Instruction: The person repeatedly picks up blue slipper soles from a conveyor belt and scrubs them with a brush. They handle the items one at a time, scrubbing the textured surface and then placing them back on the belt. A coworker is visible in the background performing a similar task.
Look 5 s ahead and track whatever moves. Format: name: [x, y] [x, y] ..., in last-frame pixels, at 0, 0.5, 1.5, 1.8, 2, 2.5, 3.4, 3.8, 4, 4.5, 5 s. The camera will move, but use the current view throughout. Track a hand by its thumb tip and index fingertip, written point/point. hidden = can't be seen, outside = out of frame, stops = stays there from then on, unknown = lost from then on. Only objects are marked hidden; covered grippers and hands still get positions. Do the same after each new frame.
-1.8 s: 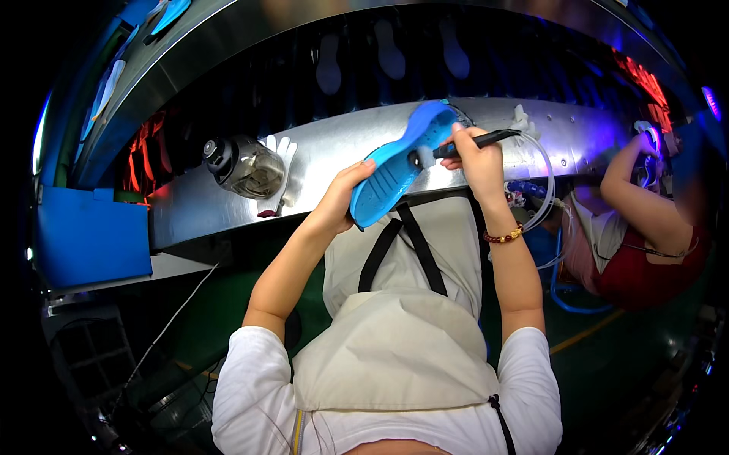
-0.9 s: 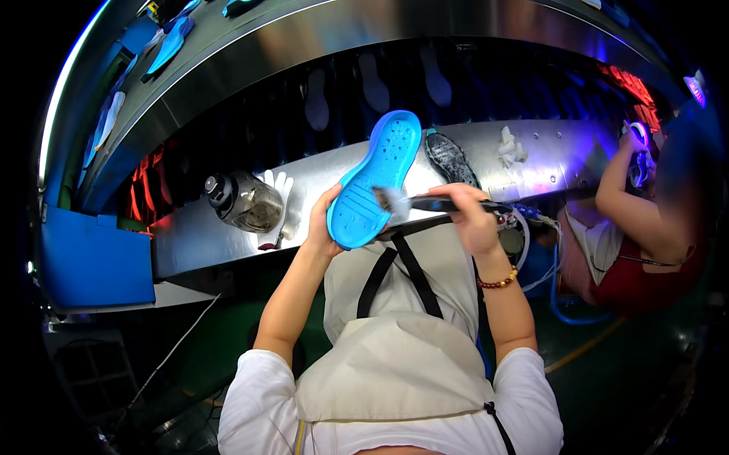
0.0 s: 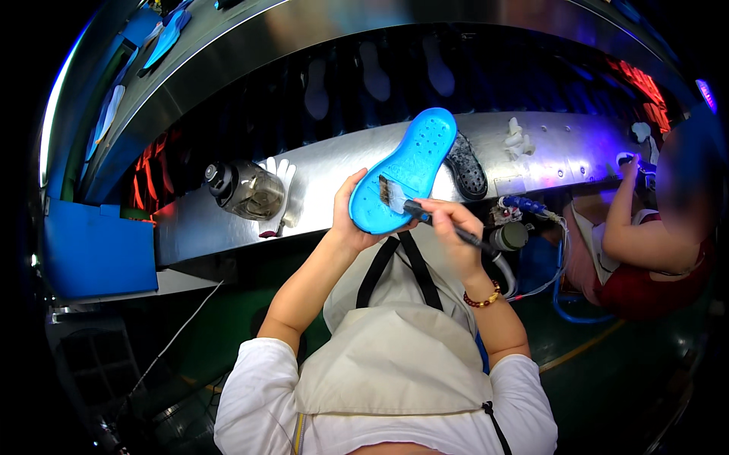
blue shoe sole: [407, 173] [405, 186] [401, 193] [393, 196] [393, 192] [385, 189] [369, 183] [311, 10] outside outside outside
black-handled brush with hose: [433, 218] [425, 237] [421, 238] [429, 232] [440, 203] [417, 224] [472, 185] [494, 176] [491, 164] [499, 180] [499, 183]
left hand: [361, 169]/[402, 172] [363, 179]/[397, 185] [361, 183]/[394, 191] [357, 184]/[388, 193] [358, 183]/[391, 191] [364, 188]/[386, 184] [338, 175]/[362, 178] outside outside outside outside
right hand: [434, 214]/[423, 205] [420, 233]/[417, 223] [415, 235]/[412, 223] [420, 226]/[416, 215] [437, 193]/[432, 186] [409, 215]/[408, 207] [491, 180]/[479, 178] [517, 181]/[498, 170] [507, 175]/[498, 162] [498, 185]/[502, 173] [503, 186]/[502, 175]

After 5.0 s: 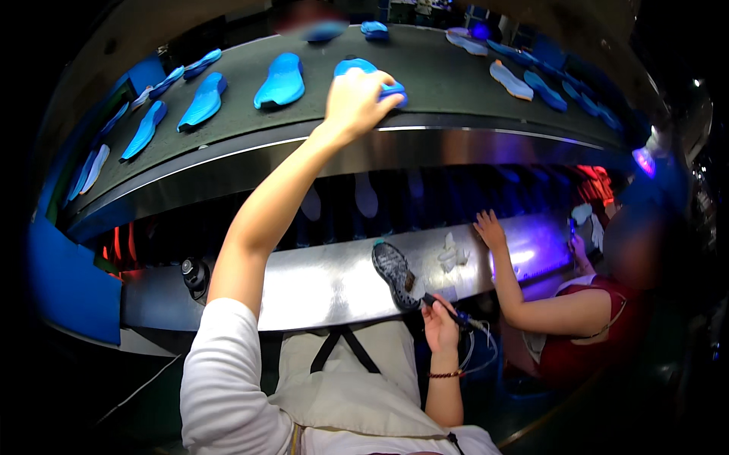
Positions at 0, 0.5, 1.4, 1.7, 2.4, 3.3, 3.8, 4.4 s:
blue shoe sole: [370, 82] [312, 206] [329, 289] [323, 297] [322, 282] [297, 260] [342, 260] [345, 323]
black-handled brush with hose: [433, 303] [440, 294] [341, 302] [373, 305] [368, 310] [378, 322] [366, 339] [388, 355]
left hand: [399, 96]/[387, 87] [260, 247]/[304, 234] [297, 273]/[340, 269] [289, 273]/[340, 276] [279, 265]/[341, 264] [247, 255]/[311, 239] [301, 274]/[341, 267] [327, 300]/[349, 311]
right hand: [437, 305]/[436, 296] [442, 294]/[441, 285] [333, 303]/[333, 292] [360, 309]/[355, 301] [360, 320]/[355, 304] [369, 333]/[361, 322] [365, 350]/[355, 335] [383, 363]/[369, 355]

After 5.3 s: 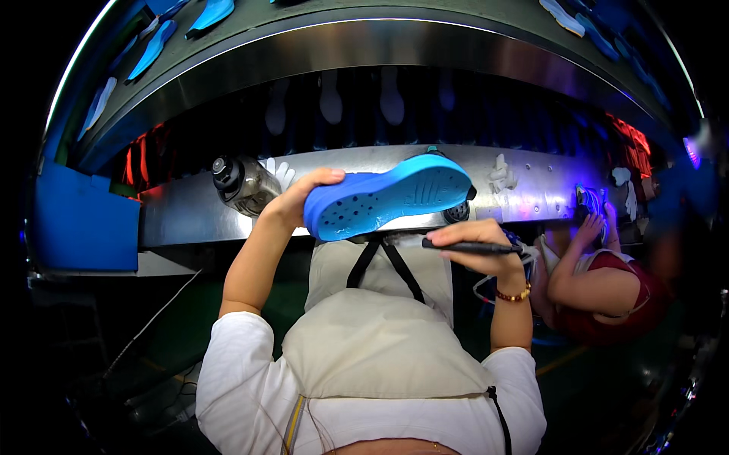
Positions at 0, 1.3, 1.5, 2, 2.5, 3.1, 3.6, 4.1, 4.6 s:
blue shoe sole: [390, 199] [355, 165] [370, 145] [379, 135] [402, 158] [400, 226] [404, 206] [400, 160] outside
black-handled brush with hose: [453, 245] [423, 261] [442, 222] [426, 241] [424, 283] [459, 266] [446, 214] [482, 228] [486, 216]
left hand: [339, 166]/[363, 184] [300, 129]/[377, 127] [314, 131]/[379, 124] [338, 147]/[384, 140] [356, 142]/[401, 151] [387, 196]/[396, 214] [367, 184]/[394, 195] [338, 143]/[381, 147] outside
right hand: [444, 252]/[437, 237] [422, 260]/[416, 248] [436, 229]/[433, 212] [420, 240]/[414, 222] [414, 279]/[405, 266] [444, 265]/[434, 257] [448, 215]/[438, 205] [488, 232]/[478, 220] [496, 218]/[490, 208]

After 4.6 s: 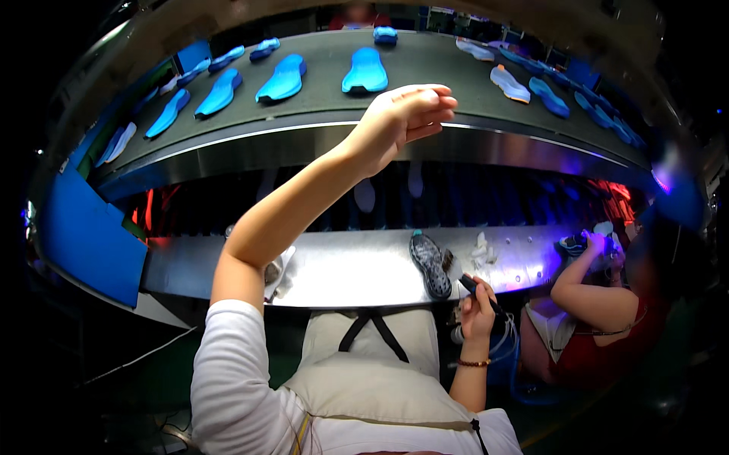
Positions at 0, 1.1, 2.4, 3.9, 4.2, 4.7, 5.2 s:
left hand: [423, 89]/[440, 90] outside outside outside outside outside outside

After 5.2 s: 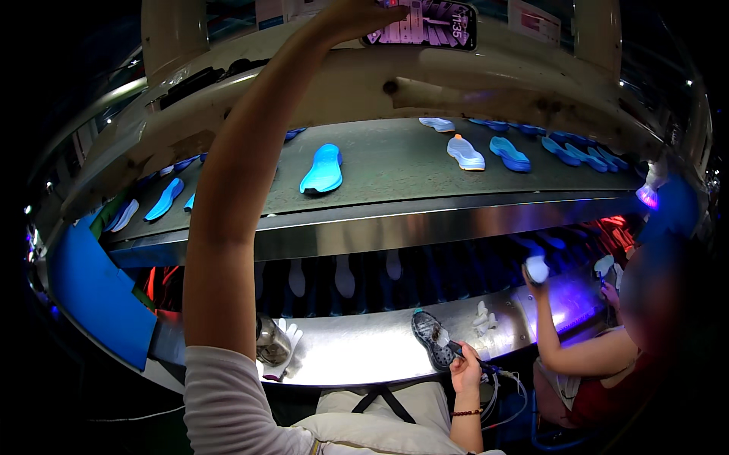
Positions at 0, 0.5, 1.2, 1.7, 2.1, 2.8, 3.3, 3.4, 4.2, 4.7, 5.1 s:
pale blue sole with orange tip: [465, 154] [465, 154] [465, 154] [465, 154] [465, 154] [455, 151] [392, 200] [390, 212] [390, 364] [364, 353] [379, 356]
black-handled brush with hose: [458, 350] [458, 350] [458, 349] [460, 349] [462, 348] [478, 353] [485, 354] [482, 352] [426, 337] [406, 385] [404, 372]
left hand: [406, 13]/outside [403, 23]/outside [401, 19]/outside [409, 39]/outside [403, 16]/outside [468, 165]/[465, 146] [372, 187]/[362, 182] [362, 227]/[361, 215] [362, 344]/[404, 345] [335, 336]/[375, 335] [347, 333]/[389, 329]
right hand: [466, 347]/[462, 343] [467, 347]/[463, 342] [466, 347]/[462, 343] [469, 347]/[464, 343] [469, 345]/[465, 340] [479, 349]/[475, 342] [482, 352]/[482, 343] [479, 349]/[478, 341] [421, 337]/[417, 330] [396, 387]/[391, 380] [397, 370]/[390, 361]

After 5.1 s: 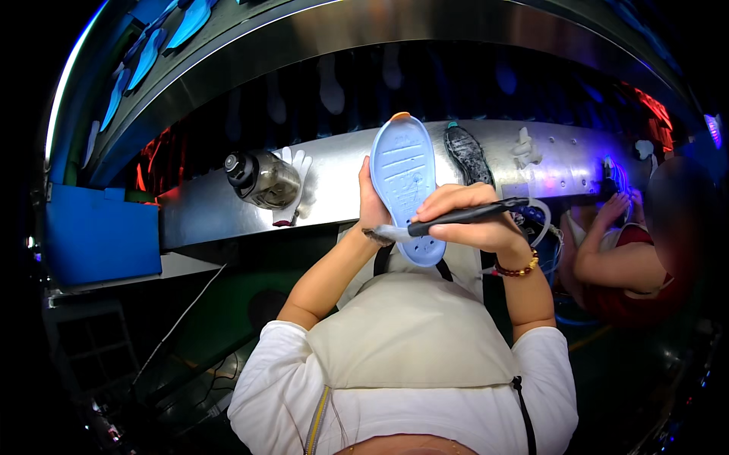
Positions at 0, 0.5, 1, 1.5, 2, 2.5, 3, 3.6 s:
pale blue sole with orange tip: [407, 189] [378, 163] [372, 149] [422, 144] [432, 211] [410, 199] [401, 178] [388, 166]
black-handled brush with hose: [447, 220] [458, 227] [462, 208] [453, 232] [473, 240] [483, 217] [464, 188] [444, 254]
left hand: [363, 158]/[419, 151] [325, 153]/[394, 134] [310, 141]/[382, 117] [371, 156]/[414, 151] [414, 183]/[430, 200] [368, 167]/[396, 187] [358, 149]/[419, 147] [335, 146]/[402, 130]
right hand: [437, 216]/[426, 202] [448, 236]/[441, 222] [451, 228]/[443, 211] [447, 241]/[436, 222] [465, 250]/[451, 239] [476, 235]/[467, 219] [453, 192]/[448, 179] [429, 253]/[419, 239]

